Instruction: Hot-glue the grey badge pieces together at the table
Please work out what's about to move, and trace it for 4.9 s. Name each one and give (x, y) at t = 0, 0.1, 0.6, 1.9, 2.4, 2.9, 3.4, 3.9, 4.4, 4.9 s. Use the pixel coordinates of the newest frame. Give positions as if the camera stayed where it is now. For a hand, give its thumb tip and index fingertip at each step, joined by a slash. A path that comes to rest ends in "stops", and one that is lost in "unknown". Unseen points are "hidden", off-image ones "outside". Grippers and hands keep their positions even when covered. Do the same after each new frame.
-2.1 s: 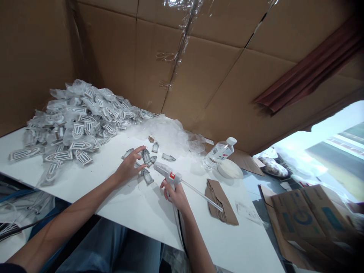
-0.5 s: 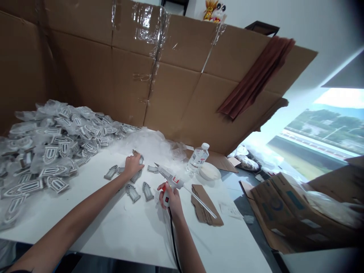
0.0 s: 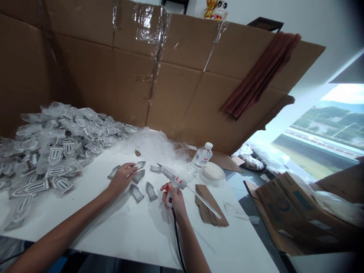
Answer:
white hot glue gun: (173, 179) (173, 179) (166, 181) (163, 184) (161, 185) (161, 186) (160, 185) (159, 186) stops
left hand: (137, 171)/(139, 168) (134, 173)/(137, 170) (132, 174)/(137, 167) (136, 179)/(141, 176) (136, 180)/(140, 178) (136, 181)/(140, 178) (136, 179)/(137, 175) (135, 180)/(134, 174) (135, 181)/(134, 177) (135, 181)/(133, 177)
right hand: (169, 182)/(162, 190) (167, 182)/(161, 190) (161, 187)/(156, 193) (157, 189)/(154, 195) (156, 190)/(155, 198) (156, 190)/(155, 199) (156, 190)/(154, 198) (154, 193)/(152, 201) stops

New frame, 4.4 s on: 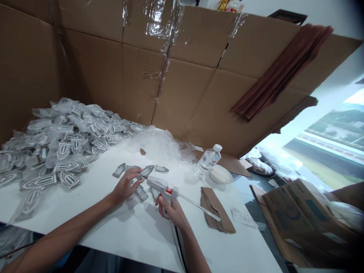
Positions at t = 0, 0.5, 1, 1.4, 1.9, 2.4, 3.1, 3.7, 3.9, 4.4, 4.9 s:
white hot glue gun: (164, 188) (164, 189) (163, 188) (176, 183) (183, 183) (186, 183) (175, 184) (165, 187) stops
grey arch-shaped badge: (146, 172) (146, 172) (146, 171) (145, 173) (148, 181) hidden hidden hidden hidden hidden hidden
grey arch-shaped badge: (162, 168) (162, 168) (162, 168) (162, 168) (162, 168) (162, 171) (144, 175) stops
left hand: (140, 181)/(140, 176) (140, 180)/(139, 177) (140, 180)/(139, 176) (141, 179)/(139, 170) (147, 184)/(148, 171) (157, 172)/(161, 168) (141, 182)/(143, 178) stops
right hand: (159, 195)/(157, 204) (159, 195)/(158, 205) (158, 196)/(156, 205) (170, 188)/(164, 194) (177, 185)/(170, 191) (180, 184)/(172, 190) (169, 189)/(163, 195) (159, 193)/(158, 200) stops

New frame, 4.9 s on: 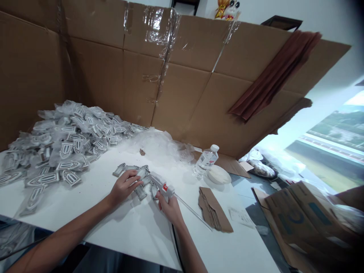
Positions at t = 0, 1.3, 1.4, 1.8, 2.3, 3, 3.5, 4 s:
white hot glue gun: (162, 186) (160, 189) (160, 189) (159, 188) (159, 189) (173, 182) (179, 192) (178, 194)
grey arch-shaped badge: (142, 172) (141, 172) (141, 172) (141, 172) (142, 172) (129, 162) (123, 161) (94, 183)
left hand: (140, 181)/(140, 178) (137, 182)/(135, 174) (137, 182)/(135, 174) (137, 182)/(135, 173) (137, 182)/(135, 173) (131, 169)/(125, 158) (128, 165)/(121, 154) (102, 197)/(76, 180)
right hand: (157, 192)/(157, 201) (155, 196)/(154, 205) (155, 196)/(155, 206) (155, 196)/(153, 204) (154, 197)/(153, 205) (169, 187)/(170, 188) (185, 201)/(187, 196) (182, 203)/(185, 198)

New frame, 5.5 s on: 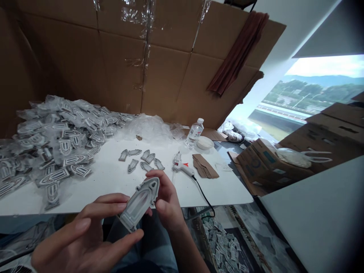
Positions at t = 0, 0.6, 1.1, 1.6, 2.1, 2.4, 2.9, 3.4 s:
grey arch-shaped badge: (159, 164) (159, 164) (159, 164) (158, 164) (154, 155) hidden hidden hidden
grey arch-shaped badge: (139, 203) (138, 202) (122, 176) (130, 163) (135, 163) (129, 159) hidden hidden
right hand: (159, 201)/(147, 177) (155, 188)/(156, 194) (174, 172)/(173, 179) (160, 168)/(162, 157) (154, 157)/(157, 152) (143, 157)/(153, 150) (146, 158)/(152, 151) (148, 166)/(150, 161)

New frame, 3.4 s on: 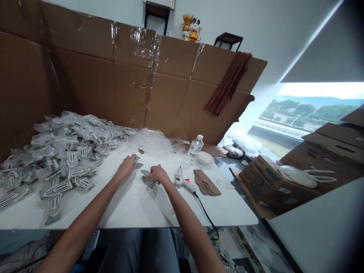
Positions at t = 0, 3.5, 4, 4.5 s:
left hand: (134, 164)/(135, 156) (233, 257)/(232, 262) (234, 265)/(234, 272) (222, 258)/(224, 263)
right hand: (149, 180)/(151, 175) outside outside (280, 227)/(271, 216)

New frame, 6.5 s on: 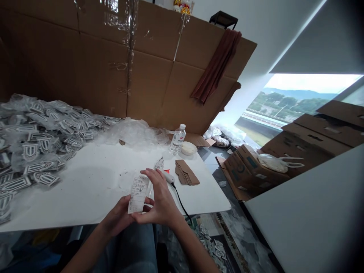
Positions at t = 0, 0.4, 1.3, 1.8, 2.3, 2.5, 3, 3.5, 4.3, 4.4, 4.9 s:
white handwritten paper slip: (138, 194) (136, 197) (138, 198) (144, 200) (194, 166) (203, 170) (197, 165) stops
left hand: (132, 192)/(148, 197) (130, 195)/(146, 202) (132, 196)/(147, 202) (136, 197)/(153, 204) (132, 194)/(147, 200) (130, 195)/(145, 200) (125, 196)/(136, 195) (110, 191)/(121, 190) (50, 161)/(38, 152) (40, 167)/(23, 157) (30, 179)/(22, 168)
right hand: (133, 216)/(144, 173) (132, 218)/(143, 177) (138, 218)/(146, 180) (143, 223)/(153, 181) (187, 174)/(200, 159) (187, 176)/(199, 167) (175, 190)/(179, 182) (163, 184)/(164, 177) (162, 175)/(165, 169) stops

